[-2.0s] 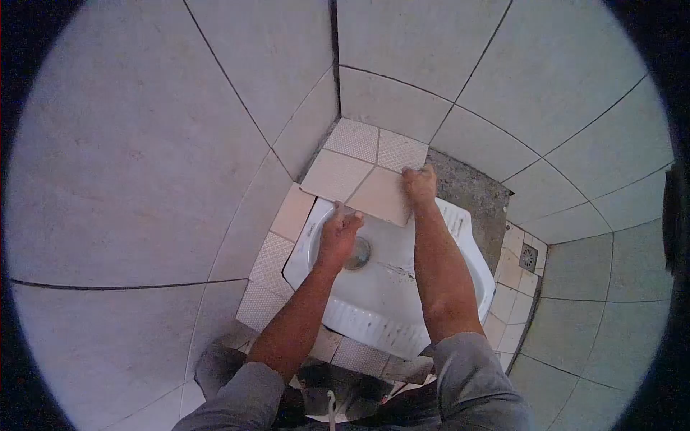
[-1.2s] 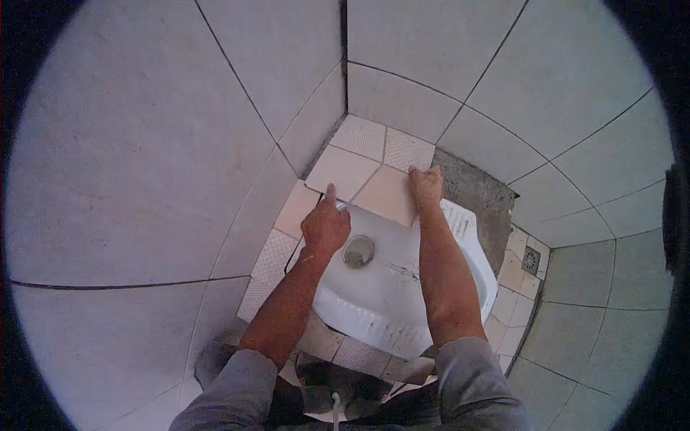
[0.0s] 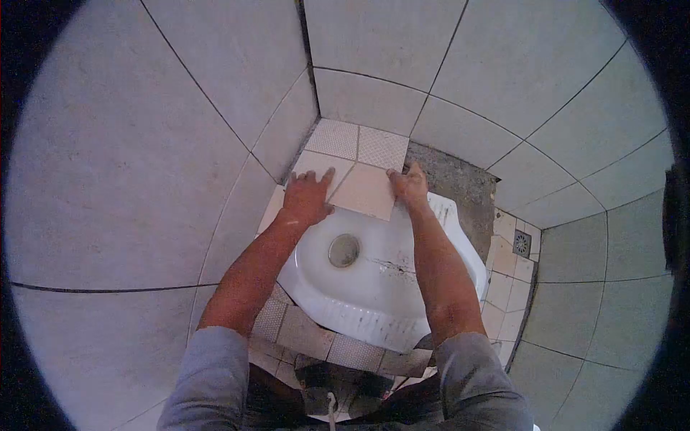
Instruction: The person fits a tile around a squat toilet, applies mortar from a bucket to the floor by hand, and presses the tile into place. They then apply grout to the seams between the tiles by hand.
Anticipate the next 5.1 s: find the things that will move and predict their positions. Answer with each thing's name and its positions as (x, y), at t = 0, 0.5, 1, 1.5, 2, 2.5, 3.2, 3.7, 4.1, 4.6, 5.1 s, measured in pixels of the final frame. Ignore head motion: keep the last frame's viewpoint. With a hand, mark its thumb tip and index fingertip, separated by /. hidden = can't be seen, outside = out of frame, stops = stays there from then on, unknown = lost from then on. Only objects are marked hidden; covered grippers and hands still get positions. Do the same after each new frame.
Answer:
left hand: (333, 212)/(329, 170) (335, 210)/(336, 171) (333, 210)/(336, 174) (334, 210)/(335, 172) (333, 208)/(334, 171) (315, 192)/(328, 168) (317, 189)/(326, 165) (320, 191)/(325, 166) (316, 189)/(323, 163) (320, 196)/(327, 170) (331, 205)/(326, 175)
right hand: (391, 172)/(408, 170) (388, 166)/(393, 169) (416, 176)/(410, 174) (405, 194)/(399, 183) (431, 203)/(425, 184) (540, 385)/(540, 378) outside outside outside outside outside/(496, 430)

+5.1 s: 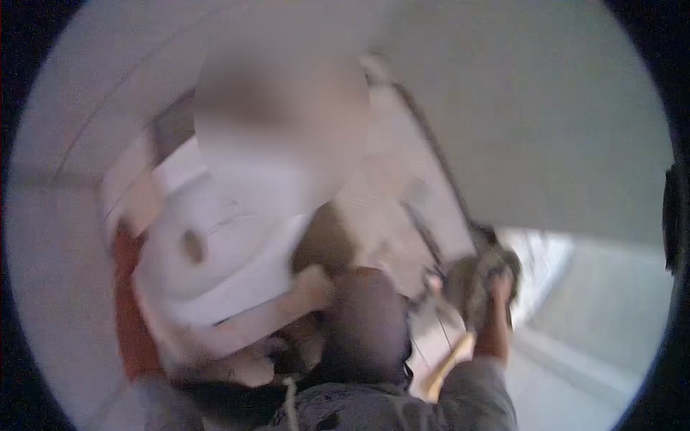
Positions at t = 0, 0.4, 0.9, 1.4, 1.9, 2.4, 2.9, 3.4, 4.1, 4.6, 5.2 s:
left hand: (145, 233)/(128, 217) (137, 231)/(124, 207) (137, 232)/(125, 208) (149, 231)/(128, 212) (147, 233)/(123, 211) (145, 235)/(122, 215) (141, 234)/(121, 216) (141, 234)/(121, 217) (139, 237)/(117, 216) (113, 254)/(106, 237) (118, 260)/(108, 246)
right hand: (494, 274)/(502, 266) (499, 267)/(504, 261) (499, 263)/(502, 265) (493, 239)/(501, 238) (384, 149)/(382, 118) (142, 169)/(139, 166) (148, 169)/(139, 174) (153, 167)/(138, 165) (141, 172)/(132, 167) (121, 227)/(114, 222) (119, 249)/(110, 249)

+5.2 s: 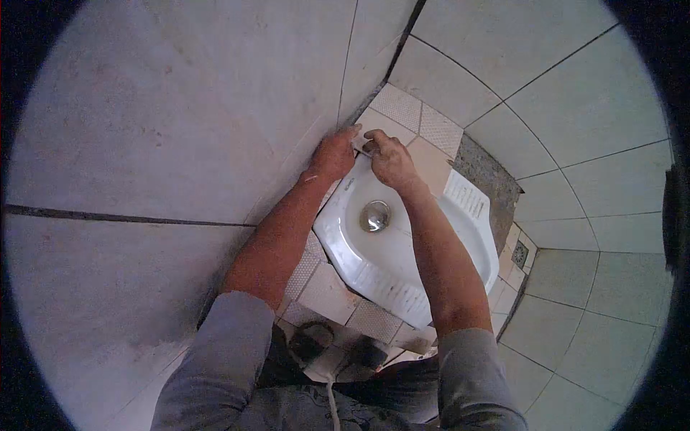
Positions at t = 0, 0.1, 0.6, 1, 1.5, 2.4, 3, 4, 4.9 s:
pink and white patterned ceramic tile: (410, 138) (410, 138) (410, 138) (410, 138) (410, 138) (410, 136) (431, 128) (411, 137) (410, 137)
left hand: (349, 144)/(359, 127) (349, 145)/(359, 128) (349, 144)/(358, 124) (352, 141)/(355, 124) (395, 184)/(391, 187) (417, 181)/(437, 165) (444, 166)/(454, 144) (416, 192)/(431, 166) (387, 207)/(385, 182)
right hand: (377, 152)/(369, 137) (375, 153)/(367, 137) (375, 145)/(371, 133) (416, 156)/(410, 137) (500, 266)/(500, 246) (491, 274)/(495, 260) (501, 278)/(506, 265) (486, 270)/(489, 257) (433, 182)/(431, 161)

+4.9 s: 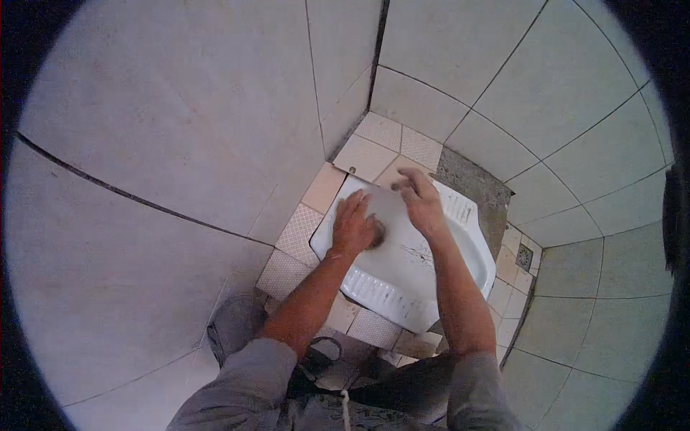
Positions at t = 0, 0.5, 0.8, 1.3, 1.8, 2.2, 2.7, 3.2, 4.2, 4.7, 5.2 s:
left hand: (374, 220)/(369, 198) (359, 222)/(355, 206) stops
right hand: (405, 190)/(402, 172) (363, 162)/(358, 152) (359, 164)/(357, 154) (368, 160)/(362, 148) (370, 170)/(364, 153) (393, 170)/(388, 154) (416, 172)/(419, 156) (424, 194)/(415, 204) (430, 186)/(423, 192) (425, 194)/(418, 200) (409, 186)/(414, 172)

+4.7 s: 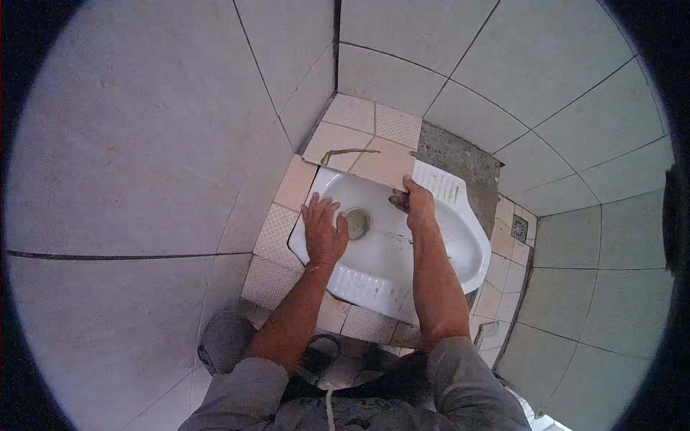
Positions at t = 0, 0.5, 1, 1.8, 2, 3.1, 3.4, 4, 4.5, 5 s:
right hand: (406, 176)/(400, 183) (387, 171)/(391, 154) (337, 170)/(332, 141) (379, 161)/(385, 134) (381, 157)/(388, 131) (368, 164)/(376, 138) (381, 157)/(391, 132) (407, 169)/(418, 145) (405, 171)/(417, 151) (376, 158)/(389, 134)

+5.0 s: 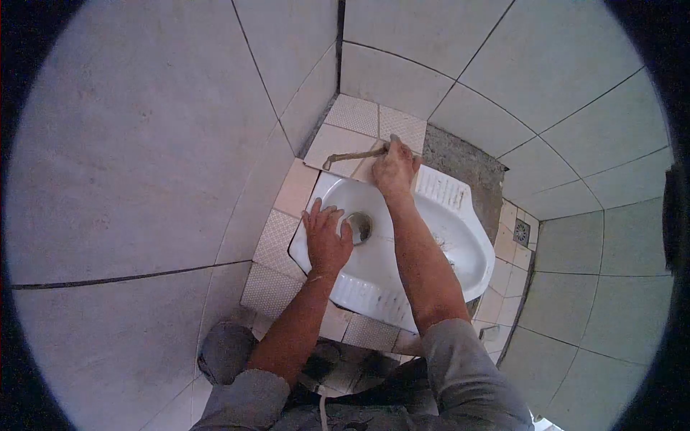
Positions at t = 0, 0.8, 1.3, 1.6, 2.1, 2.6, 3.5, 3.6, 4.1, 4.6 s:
right hand: (380, 163)/(394, 137) (352, 170)/(357, 143) (330, 182)/(329, 154) (354, 191)/(357, 165) (421, 188)/(429, 168) (389, 161)/(391, 135) (411, 172)/(425, 148) (404, 167)/(413, 142) (373, 170)/(377, 142) (335, 175)/(334, 146)

